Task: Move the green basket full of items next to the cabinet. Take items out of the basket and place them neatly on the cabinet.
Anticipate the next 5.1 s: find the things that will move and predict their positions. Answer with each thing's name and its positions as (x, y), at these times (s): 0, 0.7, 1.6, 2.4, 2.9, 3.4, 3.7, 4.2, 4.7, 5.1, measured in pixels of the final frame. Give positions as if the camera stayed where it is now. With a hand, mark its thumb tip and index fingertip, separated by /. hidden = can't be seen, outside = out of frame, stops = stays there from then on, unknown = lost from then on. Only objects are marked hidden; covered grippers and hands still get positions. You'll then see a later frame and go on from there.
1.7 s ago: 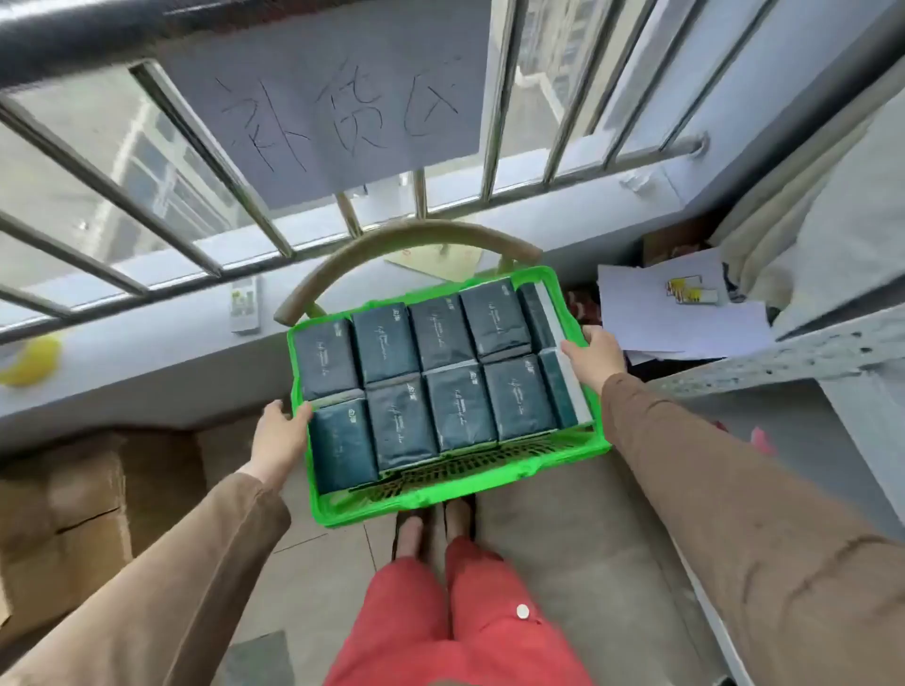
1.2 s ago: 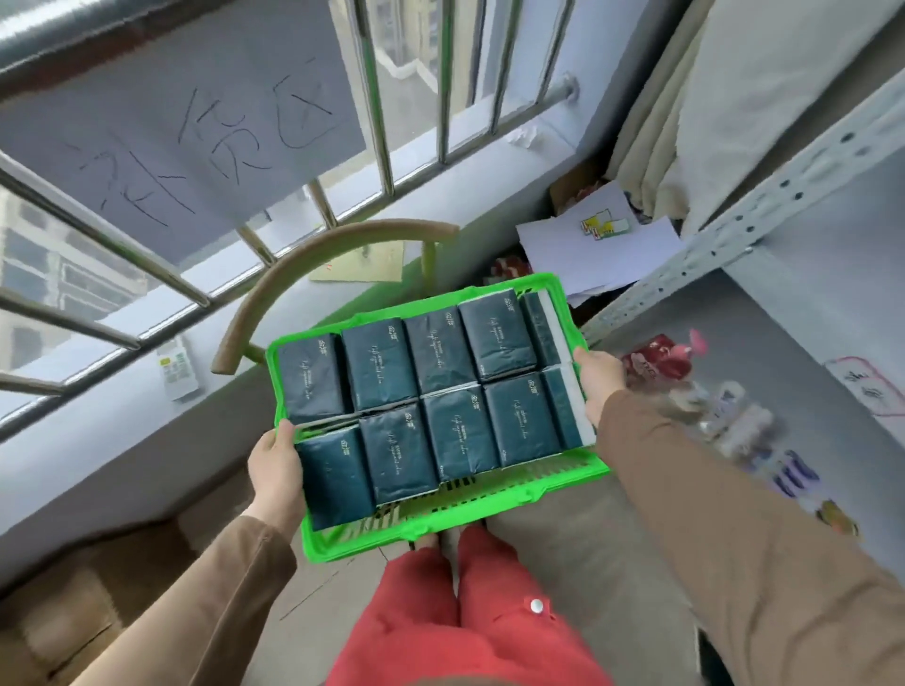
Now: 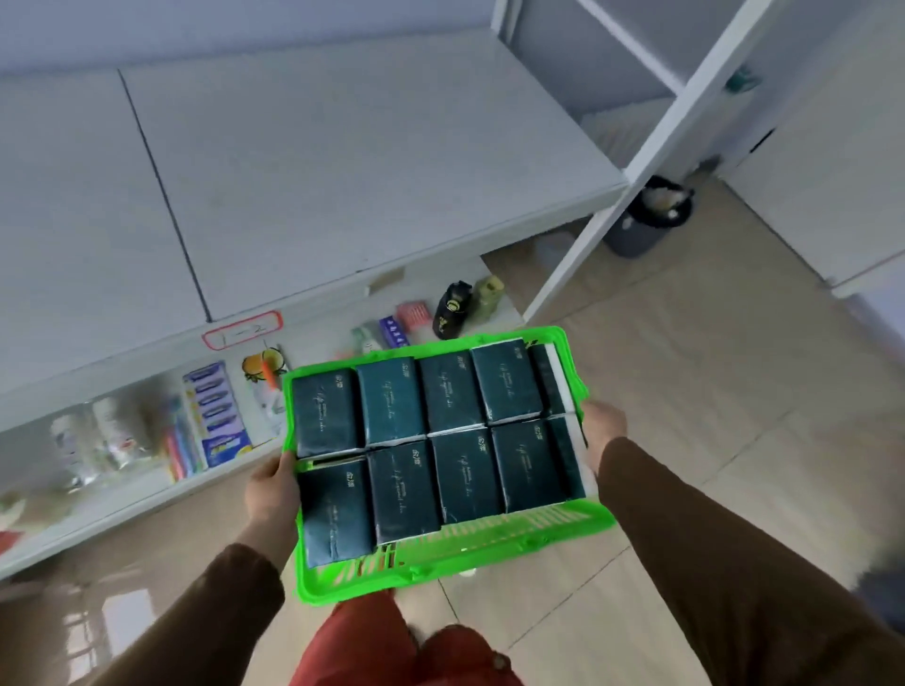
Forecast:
green plastic basket: (447, 464) (529, 416) (532, 399) stops
dark green tissue pack: (327, 413) (327, 413) (327, 413) (500, 371) (457, 357) outside outside outside outside outside
dark green tissue pack: (392, 400) (392, 400) (392, 400) (531, 342) (530, 306) (106, 259) outside outside outside outside
left hand: (293, 454)/(305, 461) (471, 386)/(476, 387) (504, 368)/(475, 338) (509, 369)/(490, 322) (457, 373)/(435, 343) outside outside outside outside outside
right hand: (590, 414)/(598, 402) (660, 324)/(650, 329) (562, 343)/(565, 326) (535, 355)/(544, 347) (545, 335)/(552, 282) (151, 298)/(184, 258) outside outside outside outside

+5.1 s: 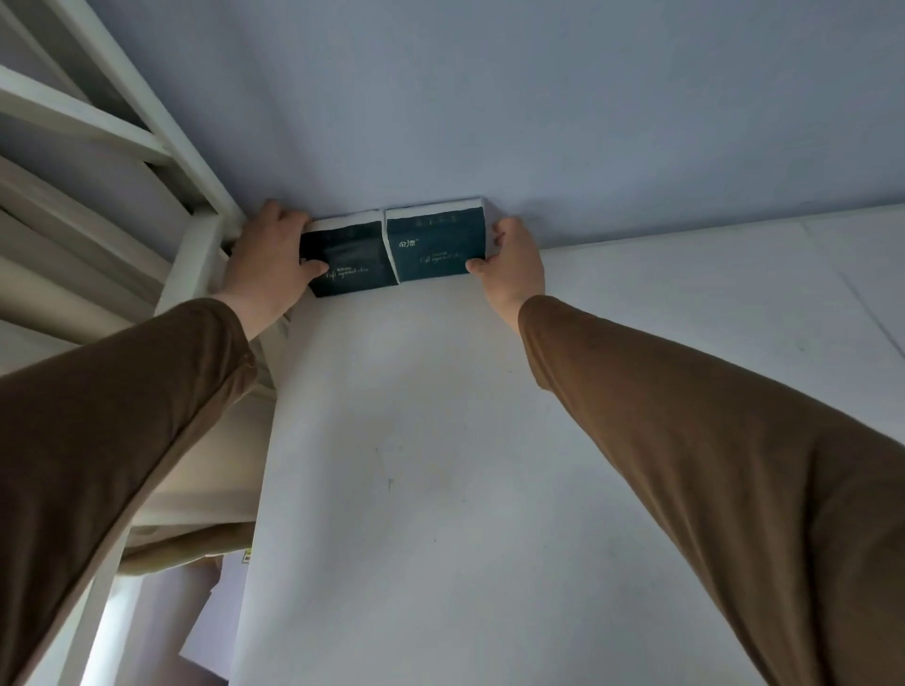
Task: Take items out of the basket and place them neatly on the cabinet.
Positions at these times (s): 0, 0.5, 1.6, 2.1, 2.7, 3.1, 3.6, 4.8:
dark green tissue pack: outside outside outside outside outside outside outside (340, 288)
dark green tissue pack: outside outside outside outside outside outside outside (439, 273)
left hand: (326, 265)/(308, 231) (615, 390)/(618, 358) outside outside outside outside outside (317, 297)/(302, 259)
right hand: (470, 262)/(491, 236) (787, 426)/(780, 386) outside outside outside outside outside (465, 297)/(486, 275)

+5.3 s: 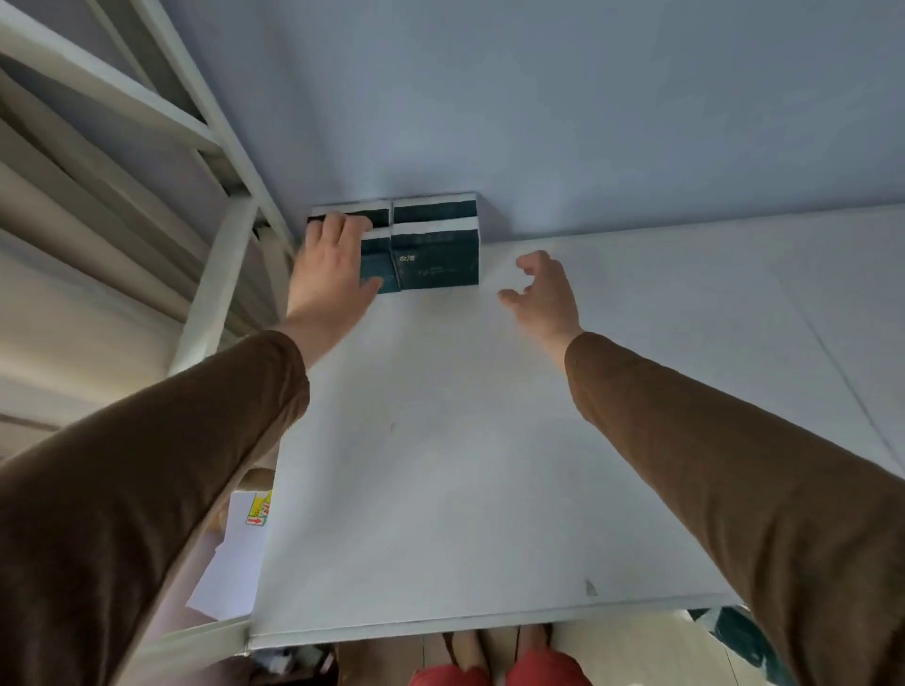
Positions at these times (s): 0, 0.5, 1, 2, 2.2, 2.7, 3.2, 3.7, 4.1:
dark green tissue pack: outside outside outside outside outside outside outside (724, 666) (441, 417)
dark green tissue pack: outside outside outside outside outside outside outside outside (596, 379)
left hand: (375, 281)/(362, 228) (849, 480)/(866, 450) outside outside outside outside outside (659, 683)/(627, 622) (401, 438)/(374, 390)
right hand: (503, 292)/(518, 267) outside outside outside outside outside outside outside (624, 410)/(643, 387)

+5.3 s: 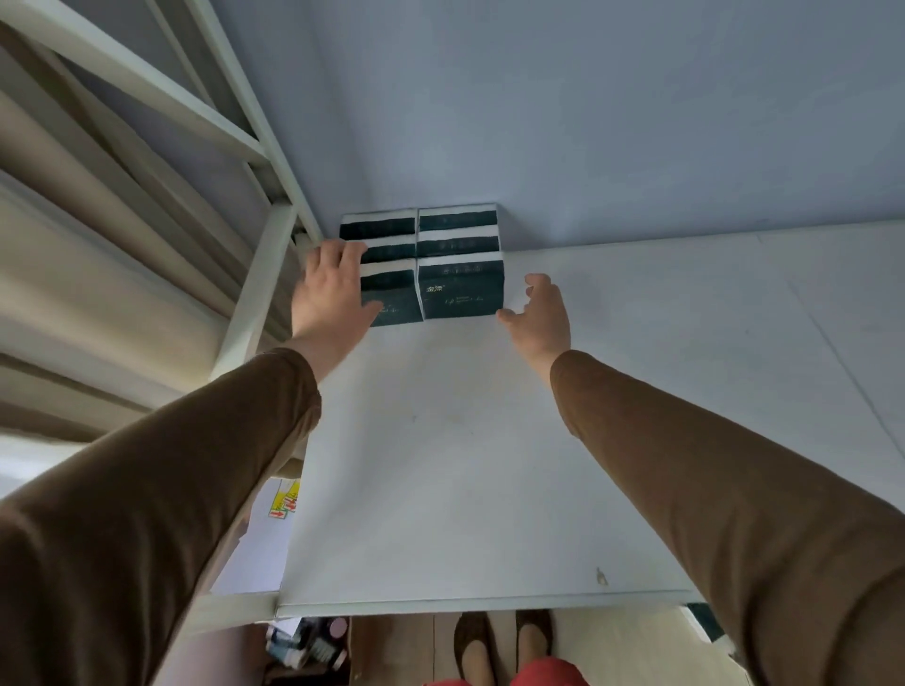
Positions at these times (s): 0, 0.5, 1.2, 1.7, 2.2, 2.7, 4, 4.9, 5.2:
dark green tissue pack: outside outside outside outside outside outside (483, 461) (373, 323) (382, 328)
dark green tissue pack: outside outside outside outside outside outside (646, 412) (458, 314) (456, 318)
left hand: (376, 305)/(358, 248) (759, 407)/(775, 365) outside outside outside outside (453, 499)/(417, 447) (364, 340)/(344, 300) (397, 327)/(367, 265)
right hand: (501, 310)/(525, 280) outside outside outside outside outside (678, 451)/(685, 418) (485, 336)/(497, 319) (520, 341)/(539, 313)

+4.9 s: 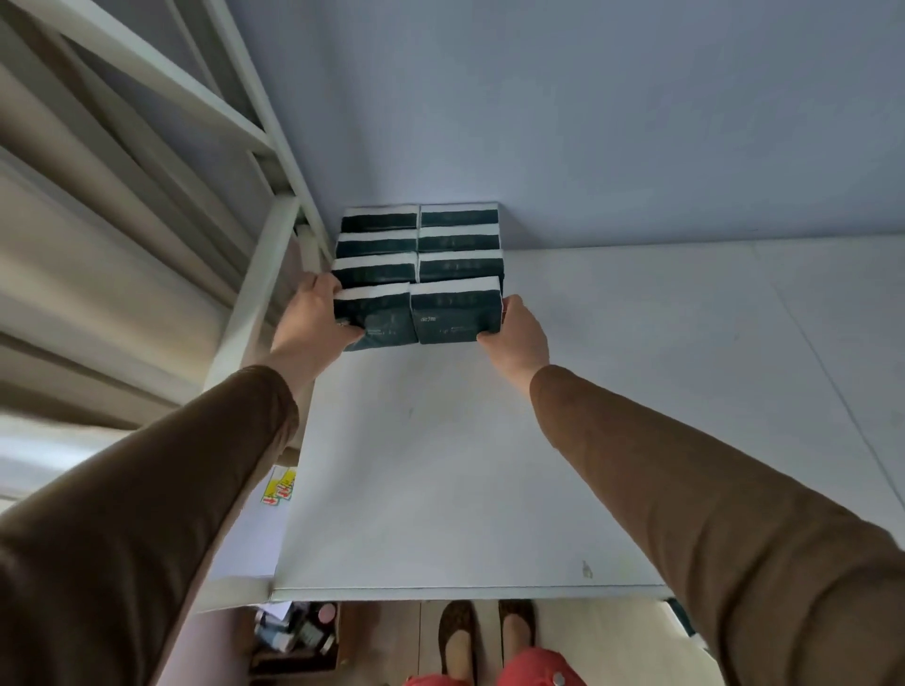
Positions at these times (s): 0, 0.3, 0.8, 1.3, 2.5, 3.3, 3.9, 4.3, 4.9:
dark green tissue pack: outside outside outside outside outside outside outside outside (574, 508)
dark green tissue pack: hidden hidden hidden hidden outside outside outside outside (769, 499)
left hand: (363, 333)/(344, 293) (396, 322)/(369, 259) (777, 460)/(799, 410) outside outside outside outside outside (550, 555)/(520, 507)
right hand: (482, 333)/(494, 317) (516, 340)/(535, 313) outside outside outside outside outside outside (798, 535)/(805, 482)

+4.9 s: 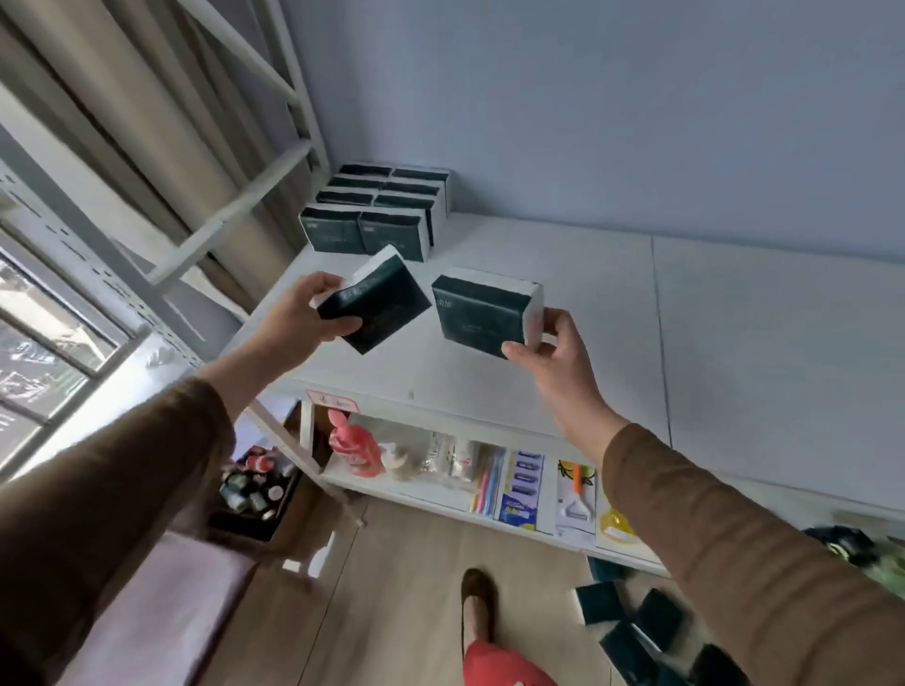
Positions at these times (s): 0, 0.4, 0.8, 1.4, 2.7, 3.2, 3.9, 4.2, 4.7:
dark green tissue pack: (375, 300) (316, 250) (322, 238) (320, 231) hidden hidden hidden hidden (399, 296)
dark green tissue pack: (488, 313) (400, 260) (385, 251) stops
dark green tissue pack: outside outside outside outside outside outside (884, 681) (886, 636) (550, 452)
dark green tissue pack: outside outside outside outside outside outside outside outside (692, 463)
left hand: (355, 326)/(344, 291) (298, 266)/(300, 240) (309, 248)/(304, 206) (329, 252)/(320, 192) outside outside (895, 667)/outside outside/(904, 617) (547, 482)/(533, 440)
right hand: (504, 342)/(526, 319) (414, 276)/(434, 264) (400, 271)/(417, 258) (405, 274)/(431, 258) outside outside outside outside (745, 530)/(765, 514)

